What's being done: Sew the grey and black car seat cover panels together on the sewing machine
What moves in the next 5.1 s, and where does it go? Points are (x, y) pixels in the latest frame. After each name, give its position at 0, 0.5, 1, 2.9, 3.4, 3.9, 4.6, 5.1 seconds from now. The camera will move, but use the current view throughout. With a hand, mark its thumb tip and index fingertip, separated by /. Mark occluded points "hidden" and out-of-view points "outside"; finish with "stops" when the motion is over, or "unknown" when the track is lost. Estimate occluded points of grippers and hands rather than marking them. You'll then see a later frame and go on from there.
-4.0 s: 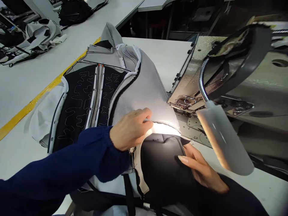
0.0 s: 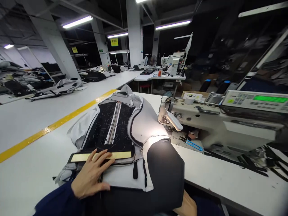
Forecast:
grey and black car seat cover: (128, 141) (128, 141) (125, 141) (87, 160) (91, 156) (94, 152) (88, 131) (89, 118)
left hand: (109, 186)/(116, 159) (107, 167)/(111, 163) (103, 132)/(98, 132) unknown

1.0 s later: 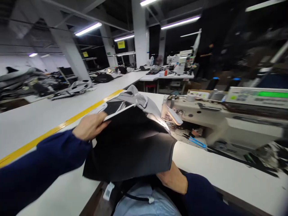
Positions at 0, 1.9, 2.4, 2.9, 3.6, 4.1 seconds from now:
grey and black car seat cover: (128, 132) (97, 147) (99, 144) (102, 142) (97, 125) (98, 113)
right hand: (158, 170)/(147, 166) (143, 158)/(139, 150) (155, 150)/(158, 141) (140, 149)/(137, 145) (143, 141)/(138, 142) (136, 133)/(132, 128)

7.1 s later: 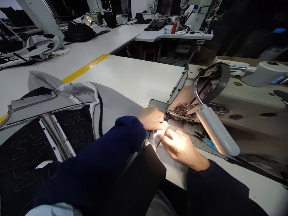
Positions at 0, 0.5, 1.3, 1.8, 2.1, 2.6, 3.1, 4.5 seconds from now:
grey and black car seat cover: (88, 129) (87, 133) (88, 135) (86, 134) (88, 134) (88, 134) (88, 134) (89, 130)
left hand: (166, 128)/(160, 125) (166, 136)/(160, 132) (169, 138)/(160, 133) (168, 136)/(160, 132) stops
right hand: (170, 143)/(164, 141) (175, 144)/(167, 147) (165, 146)/(163, 143) (169, 141)/(167, 145) (165, 145)/(165, 143) (165, 144)/(166, 147) (169, 146)/(171, 154) (158, 154)/(157, 155)

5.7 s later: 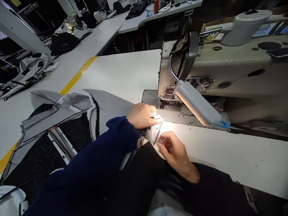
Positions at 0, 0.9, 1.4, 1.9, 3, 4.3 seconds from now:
left hand: (161, 120)/(153, 119) (161, 123)/(153, 121) (161, 127)/(161, 119) (152, 140)/(147, 141) (150, 132)/(148, 137) (149, 130)/(149, 135)
right hand: (159, 144)/(159, 140) (151, 153)/(151, 157) (153, 137)/(155, 146) (154, 125)/(155, 135) (155, 127)/(157, 137) (154, 135)/(155, 139)

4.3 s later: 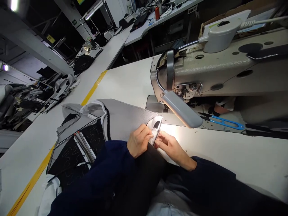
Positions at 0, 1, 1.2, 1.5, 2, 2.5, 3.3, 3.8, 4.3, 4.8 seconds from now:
right hand: (155, 139)/(156, 142) (157, 131)/(158, 138) (158, 131)/(158, 139) (156, 132)/(158, 138) (158, 138)/(155, 134) (164, 135)/(162, 140) (162, 136)/(161, 141) (164, 133)/(161, 132) (167, 129)/(164, 132) (165, 130)/(162, 134)

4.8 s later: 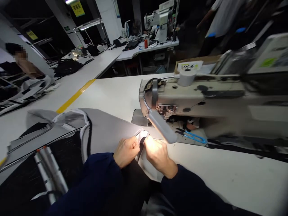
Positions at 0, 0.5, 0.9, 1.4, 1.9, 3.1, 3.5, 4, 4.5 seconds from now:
grey and black car seat cover: (81, 147) (81, 145) (76, 152) (77, 152) (77, 151) (75, 153) stops
left hand: (136, 145)/(134, 148) (136, 144)/(133, 148) (136, 144)/(133, 148) (142, 134)/(136, 129) (125, 137)/(128, 133) (131, 136)/(133, 132) (131, 135)/(134, 132) (131, 136)/(134, 132) (132, 136)/(136, 132)
right hand: (149, 143)/(146, 147) (151, 143)/(148, 147) (140, 148)/(141, 153) (140, 151)/(137, 154) (139, 150)/(133, 146) (139, 144)/(136, 148) (140, 143)/(137, 148) (140, 145)/(138, 149) (139, 145)/(141, 149)

